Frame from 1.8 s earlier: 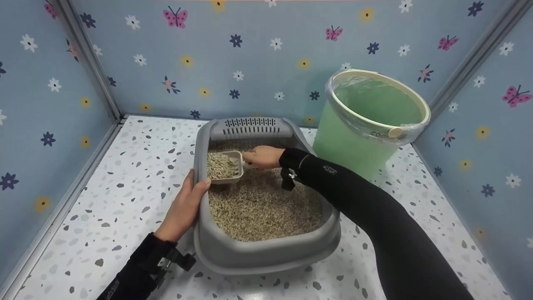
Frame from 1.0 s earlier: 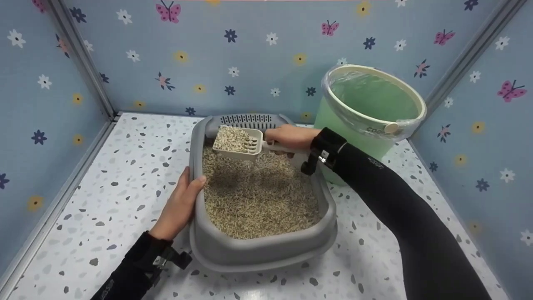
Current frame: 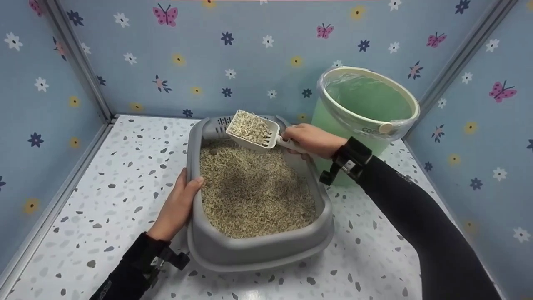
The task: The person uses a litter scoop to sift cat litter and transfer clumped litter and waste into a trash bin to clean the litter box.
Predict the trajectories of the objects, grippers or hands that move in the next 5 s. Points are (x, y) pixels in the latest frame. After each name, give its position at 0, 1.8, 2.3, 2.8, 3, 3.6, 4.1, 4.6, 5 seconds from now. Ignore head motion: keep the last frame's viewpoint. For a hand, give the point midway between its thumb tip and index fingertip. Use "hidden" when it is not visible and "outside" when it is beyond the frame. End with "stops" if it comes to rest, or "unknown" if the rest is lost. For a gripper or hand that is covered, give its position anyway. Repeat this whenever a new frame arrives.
white slotted litter scoop: (260, 133) (273, 153) (277, 151) (281, 148) (283, 147) (293, 138) (349, 92) (369, 90) (365, 93)
small litter clump: hidden (260, 156) (264, 153) (268, 149) (270, 148) (284, 145) (339, 97) (362, 105) (368, 108)
right hand: (277, 138) (279, 163) unknown

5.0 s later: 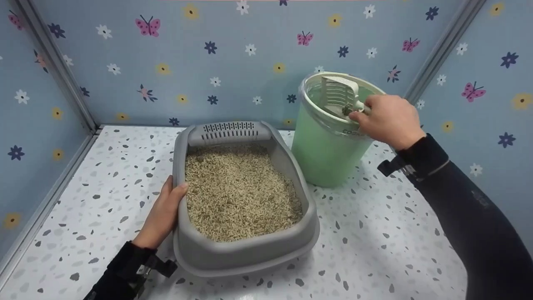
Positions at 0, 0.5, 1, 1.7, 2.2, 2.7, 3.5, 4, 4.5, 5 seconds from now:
white slotted litter scoop: (342, 96) (334, 85) (238, 148) (210, 155) (207, 152) (207, 163) (227, 153) (257, 156) stops
right hand: (353, 116) (345, 108) (260, 156) (223, 160) (216, 157) (222, 167) (249, 145) (264, 130) (254, 134) (252, 129)

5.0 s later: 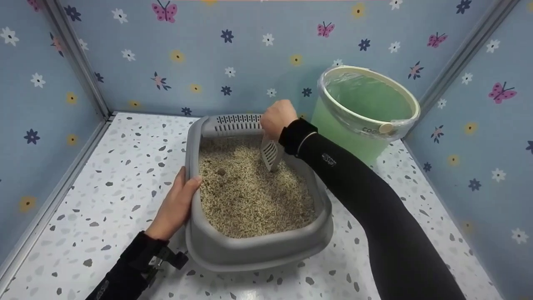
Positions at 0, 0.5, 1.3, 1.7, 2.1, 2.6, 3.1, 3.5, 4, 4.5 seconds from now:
white slotted litter scoop: (271, 152) (256, 148) (248, 151) (242, 159) (232, 166) (224, 169) (221, 166) (221, 163) (222, 161) (238, 143)
small litter clump: (221, 172) (221, 172) (221, 172) (221, 172) hidden hidden hidden (202, 155) (205, 157) (229, 137)
right hand: (267, 123) (256, 128) (250, 132) (250, 140) (244, 156) (240, 159) (239, 156) (239, 157) (240, 156) (259, 148)

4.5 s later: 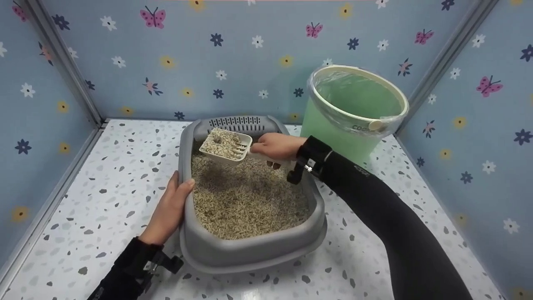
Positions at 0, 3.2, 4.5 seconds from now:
white slotted litter scoop: (231, 146) hidden (351, 89)
small litter clump: (217, 140) hidden (356, 89)

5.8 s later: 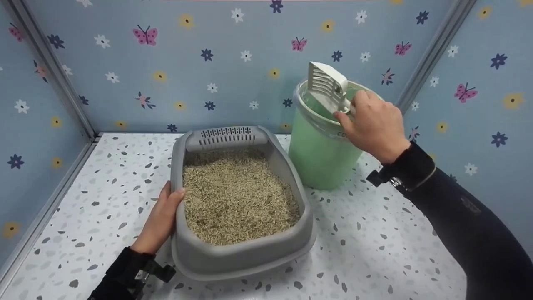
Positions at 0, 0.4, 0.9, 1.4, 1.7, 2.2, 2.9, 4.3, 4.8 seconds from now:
white slotted litter scoop: (330, 90) (276, 115) (242, 172) (248, 187) (239, 184) (238, 189) (248, 185) stops
gray plastic litter box: (241, 204) (241, 204) (241, 204) (241, 204) (241, 204) (241, 204) (241, 204) (233, 200) (219, 200)
right hand: (339, 111) (290, 133) (261, 175) (261, 179) (252, 174) (249, 189) (287, 159) (276, 180) (276, 170)

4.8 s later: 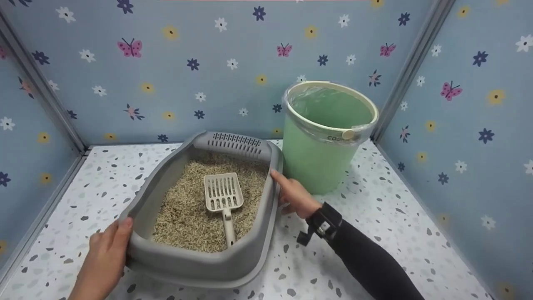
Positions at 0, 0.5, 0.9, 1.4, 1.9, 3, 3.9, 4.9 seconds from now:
gray plastic litter box: (208, 209) (198, 207) (189, 207) (188, 204) (197, 201) (199, 190) (203, 194) (214, 193)
right hand: (266, 176) (262, 177) (269, 176) (275, 170) (285, 182) (281, 186) (283, 194) (280, 199)

